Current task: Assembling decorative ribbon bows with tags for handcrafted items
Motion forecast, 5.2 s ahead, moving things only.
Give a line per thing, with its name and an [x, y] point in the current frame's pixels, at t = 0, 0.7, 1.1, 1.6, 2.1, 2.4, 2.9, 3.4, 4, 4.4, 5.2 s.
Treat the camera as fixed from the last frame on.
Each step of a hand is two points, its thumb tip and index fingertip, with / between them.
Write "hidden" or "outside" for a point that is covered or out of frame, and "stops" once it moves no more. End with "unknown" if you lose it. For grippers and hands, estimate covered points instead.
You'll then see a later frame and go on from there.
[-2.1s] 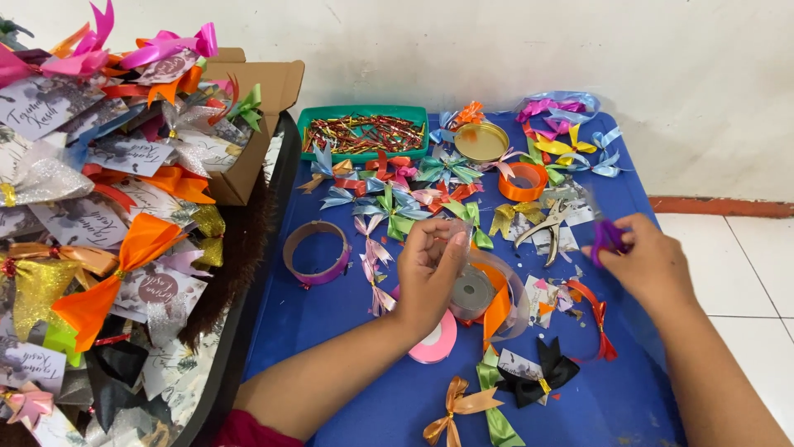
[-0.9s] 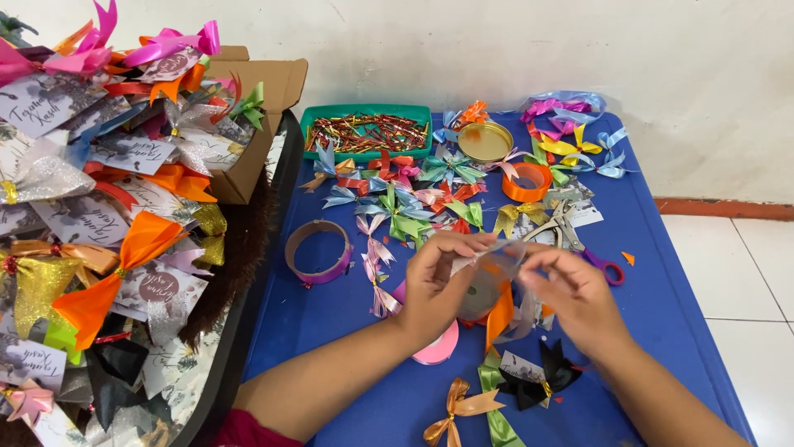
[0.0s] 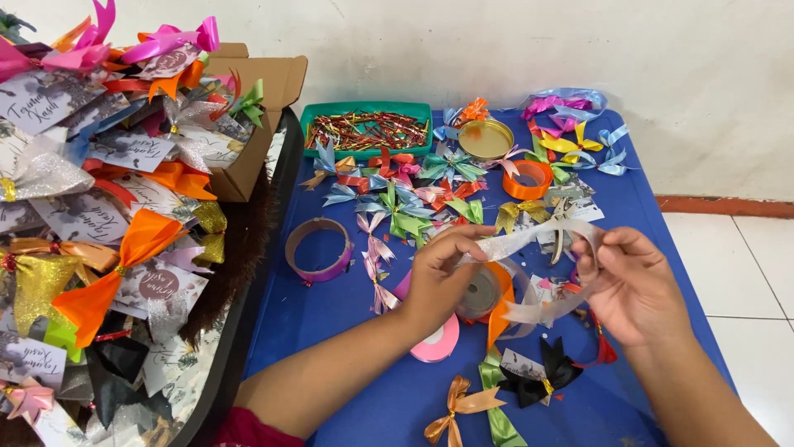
silver glitter ribbon piece: [552, 228] [526, 284] [525, 270] [516, 274] [511, 261] [513, 255] [507, 268] [508, 262] [517, 278] [522, 283] [521, 287]
left hand: [475, 257]/[486, 259] [470, 245]/[477, 208] [493, 266]/[517, 272] [513, 297]/[503, 283] [513, 275]/[501, 260] [516, 281]/[504, 271] [511, 276]/[498, 267] [505, 269]/[493, 249] [513, 282]/[502, 263] [508, 282]/[505, 265] [510, 285]/[507, 268]
right hand: [600, 253]/[608, 240] [535, 309]/[522, 281] [545, 290]/[540, 251] [533, 279]/[536, 246] [538, 264]/[537, 250] [537, 271]/[535, 262] [522, 289]/[526, 256] [519, 279]/[532, 261] [557, 258]/[556, 242] [558, 271]/[545, 255] [544, 279]/[539, 264]

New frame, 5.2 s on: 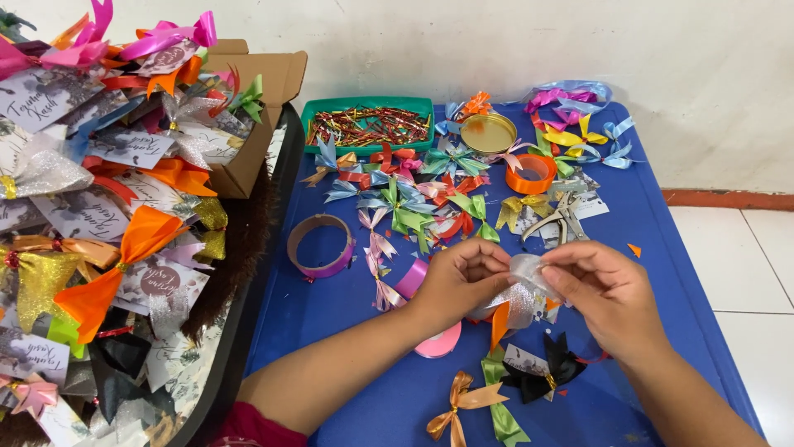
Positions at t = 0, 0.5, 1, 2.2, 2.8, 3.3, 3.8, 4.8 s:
silver glitter ribbon piece: [524, 283] [513, 284] [511, 286] [511, 276] [511, 285] [510, 284] [472, 278] [421, 244]
left hand: [513, 281]/[509, 264] [507, 274]/[509, 263] [506, 276]/[516, 264] [515, 268]/[511, 253] [513, 278]/[507, 266] [506, 272]/[511, 268] [457, 268]/[464, 266] [401, 233]/[408, 234]
right hand: [547, 274]/[543, 260] [523, 287]/[517, 263] [523, 281]/[523, 260] [524, 271]/[521, 260] [529, 279]/[531, 267] [519, 278]/[529, 252] [508, 254]/[512, 238] [460, 247]/[454, 250]

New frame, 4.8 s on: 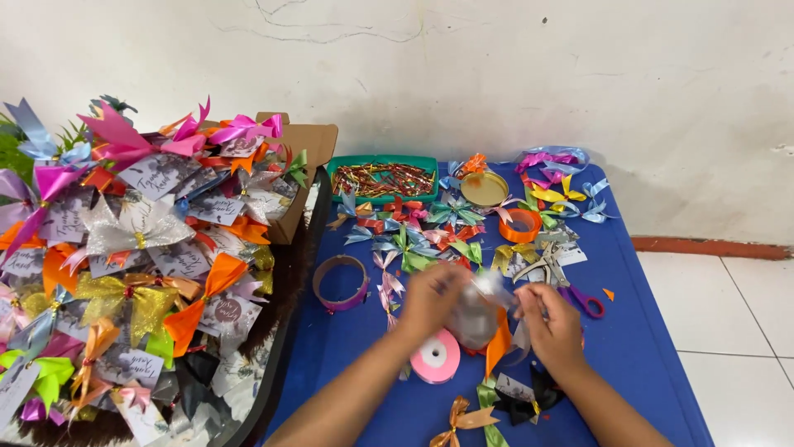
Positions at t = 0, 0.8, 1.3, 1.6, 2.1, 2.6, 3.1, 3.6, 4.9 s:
silver glitter ribbon piece: [485, 288] [431, 237] [439, 237] stops
left hand: [467, 276]/[473, 278] [418, 237]/[418, 234] [426, 236]/[428, 235] [431, 236]/[432, 234] stops
right hand: [523, 295]/[514, 296] [441, 172]/[438, 167] [428, 182]/[441, 177] [439, 170]/[437, 168] [445, 157]/[446, 148] [439, 159]/[436, 151] [432, 177]/[441, 176] [451, 153]/[452, 152] [455, 154]/[448, 148]

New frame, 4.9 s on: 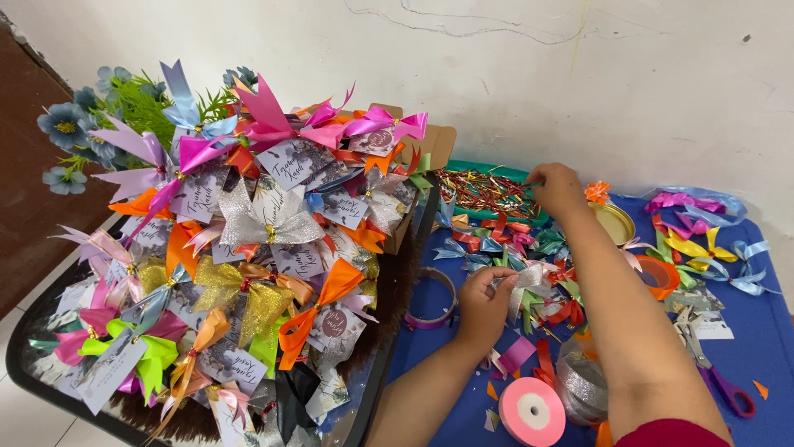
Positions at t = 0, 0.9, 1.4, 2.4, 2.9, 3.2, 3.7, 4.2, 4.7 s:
silver glitter ribbon piece: [525, 279] [507, 271] [512, 271] [515, 268] [524, 279] [522, 271] [517, 265] stops
silvery metallic twist tie: hidden hidden hidden [517, 207] [549, 204] hidden hidden hidden hidden
left hand: [513, 276]/[515, 272] [499, 269]/[500, 266] [501, 269]/[502, 267] [502, 266]/[504, 263] [516, 277]/[516, 274] [512, 269]/[512, 266] stops
right hand: [535, 188]/[528, 181] [463, 192]/[459, 192] [488, 182]/[480, 180] [521, 219]/[520, 207] [555, 219]/[561, 208] [512, 183]/[509, 174] [476, 187]/[477, 183] [494, 180]/[490, 177] [466, 193]/[468, 185]

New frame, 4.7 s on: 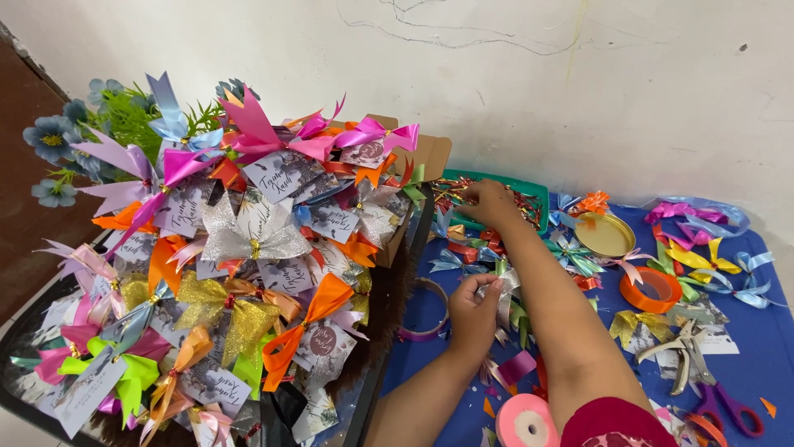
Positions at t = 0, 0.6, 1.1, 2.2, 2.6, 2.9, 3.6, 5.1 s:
silver glitter ribbon piece: [507, 283] [511, 281] [515, 284] [549, 308] [550, 312] [549, 307] [547, 310] [567, 330]
red metallic twist tie: hidden hidden [485, 167] [539, 302] [539, 314] [541, 316] [545, 317] [557, 327]
left hand: [500, 281]/[501, 280] [500, 281]/[501, 280] [501, 282]/[502, 279] [537, 305]/[538, 302] [534, 306]/[543, 301] [532, 304]/[538, 295] [537, 308]/[537, 291] [555, 334]/[560, 321]
right hand: [458, 206]/[461, 198] [480, 188]/[477, 176] [493, 179]/[492, 178] [547, 326]/[542, 329] [544, 334]/[537, 338] [550, 331]/[541, 327] [559, 329]/[557, 320] [563, 333]/[560, 318]

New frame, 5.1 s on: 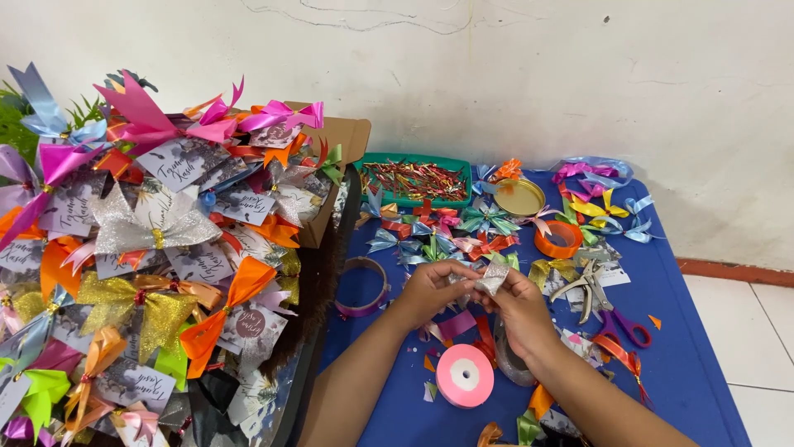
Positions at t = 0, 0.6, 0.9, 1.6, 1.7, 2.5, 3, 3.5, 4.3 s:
silver glitter ribbon piece: [485, 282] [481, 269] [479, 272] [471, 271] [471, 269] [472, 273] stops
left hand: [474, 287]/[478, 275] [470, 276]/[474, 265] [471, 276]/[478, 268] [466, 269]/[464, 259] [464, 267]/[461, 257] [468, 271]/[463, 255] [474, 280]/[465, 260] [472, 279]/[464, 259] [463, 268]/[463, 257]

